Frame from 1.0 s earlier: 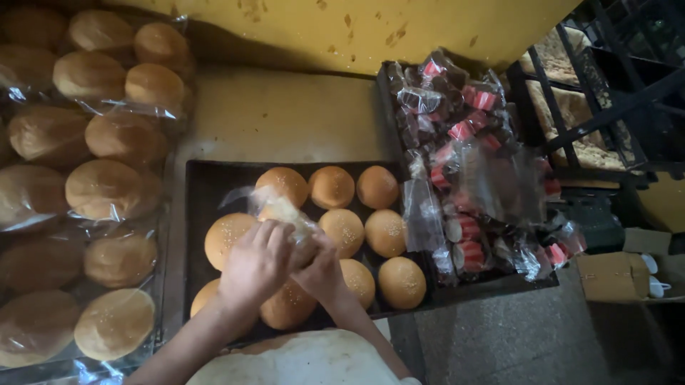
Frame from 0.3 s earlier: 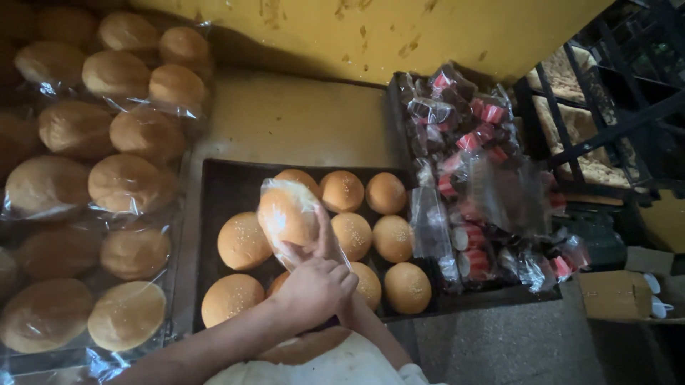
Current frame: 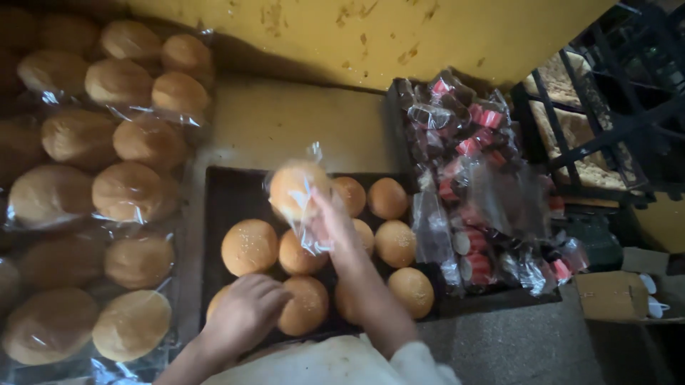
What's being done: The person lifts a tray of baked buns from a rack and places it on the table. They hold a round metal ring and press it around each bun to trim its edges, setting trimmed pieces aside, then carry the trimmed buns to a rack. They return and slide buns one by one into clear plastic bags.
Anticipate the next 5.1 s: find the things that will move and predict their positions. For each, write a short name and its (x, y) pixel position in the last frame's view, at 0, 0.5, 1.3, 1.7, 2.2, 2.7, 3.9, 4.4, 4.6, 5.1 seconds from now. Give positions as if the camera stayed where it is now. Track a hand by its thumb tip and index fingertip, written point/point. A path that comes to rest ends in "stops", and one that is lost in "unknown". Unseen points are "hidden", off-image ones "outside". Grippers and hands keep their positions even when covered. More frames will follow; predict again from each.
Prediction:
bun in a clear plastic bag: (300, 191) (276, 138) stops
clear plastic bag: (432, 227) (432, 227) (373, 251) (315, 263) (299, 263) (282, 289) (277, 289) (306, 252) (306, 270) (295, 252)
left hand: (283, 316)/(291, 302) (228, 336)/(229, 324) (294, 297)/(297, 284) (313, 285)/(316, 276) (290, 284)/(290, 278) (296, 291)/(294, 280) (302, 314)/(297, 304) (282, 269)/(279, 268) (284, 273)/(291, 279) (298, 298)/(301, 303)
right hand: (313, 190)/(315, 174) (285, 180)/(286, 167) (394, 257)/(377, 257) (337, 277)/(328, 274) (312, 291)/(311, 263) (302, 305)/(299, 282) (306, 306)/(316, 303) (332, 273)/(337, 268) (347, 267)/(350, 260) (325, 291)/(316, 281)

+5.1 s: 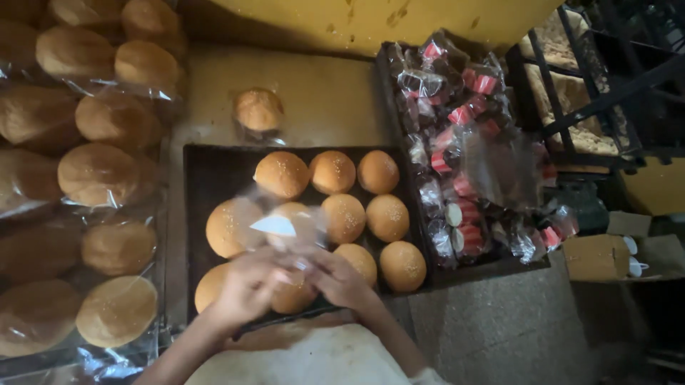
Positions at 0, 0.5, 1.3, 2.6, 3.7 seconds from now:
clear plastic bag: (278, 227) (256, 243) (119, 295) (264, 174) (263, 209)
round sesame bun: (283, 175) (283, 175) (266, 171) (276, 236) (317, 240)
left hand: (284, 274)/(289, 278) (259, 269)/(265, 268) (140, 314)/(148, 305) (260, 253)/(257, 232) (307, 304)/(307, 296)
right hand: (314, 265)/(304, 255) (309, 261)/(301, 231) (285, 177)/(297, 159) (290, 247)/(297, 210) (320, 261)/(325, 226)

